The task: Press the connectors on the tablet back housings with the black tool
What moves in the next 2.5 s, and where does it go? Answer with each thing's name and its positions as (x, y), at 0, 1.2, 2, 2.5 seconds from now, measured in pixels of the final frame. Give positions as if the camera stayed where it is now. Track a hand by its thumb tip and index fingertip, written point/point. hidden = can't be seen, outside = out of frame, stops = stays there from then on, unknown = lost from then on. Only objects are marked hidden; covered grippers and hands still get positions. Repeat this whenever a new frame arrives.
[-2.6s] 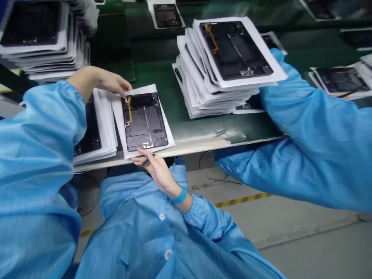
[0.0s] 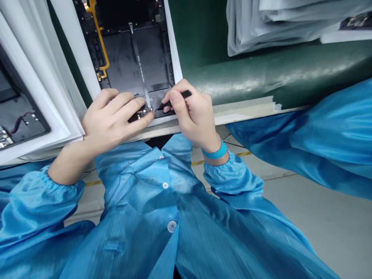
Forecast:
black tweezers tool: (174, 101) (164, 97) (177, 87) (187, 85)
left hand: (148, 117)/(150, 117) (144, 119)/(151, 113) (149, 120)/(154, 109) (155, 117)/(156, 108)
right hand: (173, 91)/(162, 106) (159, 93)/(152, 102) (175, 72)/(168, 90) (186, 68)/(172, 92)

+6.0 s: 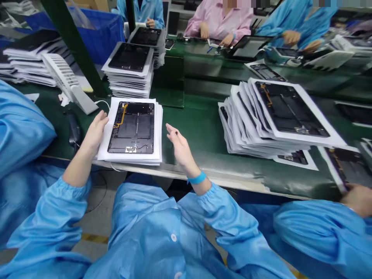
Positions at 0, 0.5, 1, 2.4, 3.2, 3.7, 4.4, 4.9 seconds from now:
black tweezers tool: (175, 134) (197, 142) (224, 152) hidden hidden (333, 164) (360, 170) (193, 189)
black tablet housing on white sheet: (133, 128) (136, 127) (150, 132) stops
black tablet housing on white sheet: (291, 109) (291, 109) (291, 109) hidden (274, 105) (281, 109) (292, 123) (180, 146)
stack of tablet housings with white sheets: (132, 138) (132, 136) (144, 137) stops
left hand: (110, 118)/(107, 108) (130, 117)/(129, 106) (176, 74)/(180, 48) unknown
right hand: (172, 128)/(164, 125) (153, 120)/(147, 121) (226, 144)/(203, 144) unknown

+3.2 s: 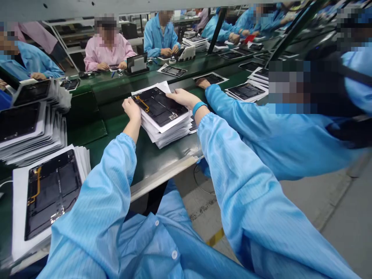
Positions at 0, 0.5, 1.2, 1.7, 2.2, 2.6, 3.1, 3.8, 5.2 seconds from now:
black tweezers tool: hidden (197, 129) (195, 132) (138, 208) (147, 173) (142, 174) (143, 177) (141, 181) (138, 180)
black tablet housing on white sheet: (159, 106) (157, 110) (158, 121) (124, 170) (124, 169) (124, 167) stops
left hand: (131, 94)/(133, 96) (119, 96)/(122, 102) (124, 115)/(124, 117) (110, 151)/(110, 151) (135, 197)/(138, 188) (135, 195)/(138, 188) (136, 194)/(140, 190) (130, 197)/(137, 194) (135, 196)/(135, 193)
right hand: (165, 96)/(173, 96) (191, 119)/(190, 129) (178, 130)/(196, 138) (130, 200)/(134, 209) (143, 169)/(145, 179) (135, 171)/(141, 179) (136, 177)/(141, 182) (135, 182)/(138, 187) (130, 182)/(133, 186)

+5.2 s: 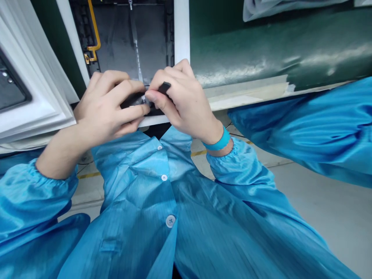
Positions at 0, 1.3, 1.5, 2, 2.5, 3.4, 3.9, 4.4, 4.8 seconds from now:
black tweezers tool: (159, 92) (189, 83) (189, 83) (188, 84) (163, 155) (78, 192) (147, 187) (270, 164) hidden
black tablet housing on white sheet: (131, 39) (129, 20) (128, 18) (128, 15) (127, 51) hidden hidden hidden hidden
left hand: (145, 119)/(144, 112) (145, 116)/(156, 100) (145, 115)/(155, 100) (142, 117)/(160, 99) outside unknown
right hand: (143, 91)/(143, 100) (184, 74)/(172, 92) (186, 73)/(171, 91) (186, 72)/(174, 91) (163, 141)/(148, 156) (26, 202)/(29, 151) (135, 188)/(126, 183) unknown

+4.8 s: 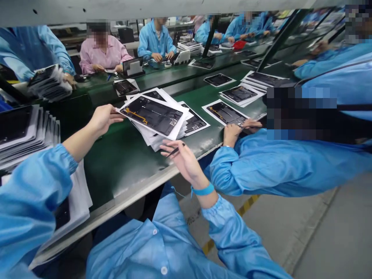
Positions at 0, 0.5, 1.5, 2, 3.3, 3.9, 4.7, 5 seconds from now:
black tweezers tool: (175, 151) (178, 144) (142, 166) (140, 162) (142, 171) (139, 173) (136, 178) (136, 178)
black tablet housing on white sheet: (153, 115) (148, 125) (117, 162) (118, 163) (119, 165) stops
left hand: (118, 105)/(118, 108) (120, 116)/(122, 119) (110, 247)/(133, 213) (123, 199)/(121, 197) (128, 198)/(132, 186) (127, 196)/(132, 188) stops
right hand: (178, 141)/(168, 145) (172, 135)/(165, 140) (141, 157)/(141, 172) (140, 158)/(136, 164) (137, 173)/(136, 177) (133, 174)/(136, 180) (130, 178)/(133, 184) (131, 178)/(134, 184)

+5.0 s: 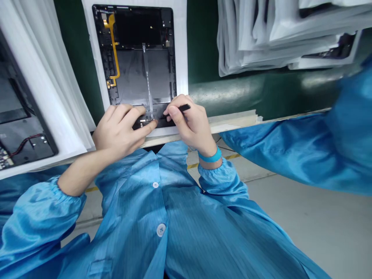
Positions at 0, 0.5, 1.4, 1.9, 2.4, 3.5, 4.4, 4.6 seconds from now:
black tweezers tool: (177, 111) (175, 112) (173, 113) (173, 112) (175, 108) (189, 101) (182, 107) (180, 107)
left hand: (144, 128)/(155, 122) (144, 127)/(156, 122) (143, 125)/(151, 121) (145, 125)/(152, 123) (149, 125)/(151, 122) (156, 124)/(160, 114) (155, 123)/(156, 116) (155, 123)/(157, 117)
right hand: (169, 108)/(165, 118) (166, 111)/(164, 119) (163, 112)/(162, 120) (166, 110)/(163, 119) (172, 102)/(165, 112) (187, 94)/(178, 108) (177, 103)/(171, 115) (174, 103)/(169, 113)

